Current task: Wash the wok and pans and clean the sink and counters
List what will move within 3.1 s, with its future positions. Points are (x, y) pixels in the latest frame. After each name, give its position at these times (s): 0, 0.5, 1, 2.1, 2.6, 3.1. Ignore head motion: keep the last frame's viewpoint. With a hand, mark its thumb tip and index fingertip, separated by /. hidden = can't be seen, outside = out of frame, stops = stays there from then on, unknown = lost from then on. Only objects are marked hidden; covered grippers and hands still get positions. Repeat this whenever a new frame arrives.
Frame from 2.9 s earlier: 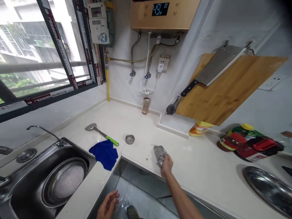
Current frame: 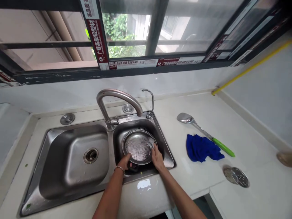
gray scouring cloth: (151, 144) (140, 152) (155, 157) hidden (153, 154) (154, 154)
right hand: (152, 149)/(150, 143) (141, 152)/(136, 151) (158, 160)/(154, 162) unknown

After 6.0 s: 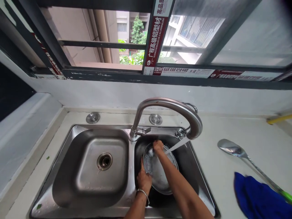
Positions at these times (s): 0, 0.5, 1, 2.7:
perforated steel colander: (160, 168) (159, 167) (160, 166) (157, 163)
left hand: (146, 176)/(141, 159) (148, 174)/(140, 162) (147, 173)/(141, 163) (167, 193)/(167, 191)

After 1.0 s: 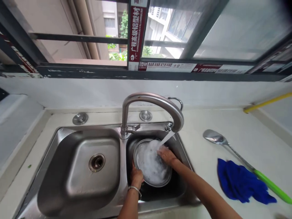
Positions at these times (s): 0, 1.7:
left hand: (140, 170)/(134, 161) (159, 187)/(159, 185)
right hand: (160, 155)/(156, 155) (171, 179)/(167, 178)

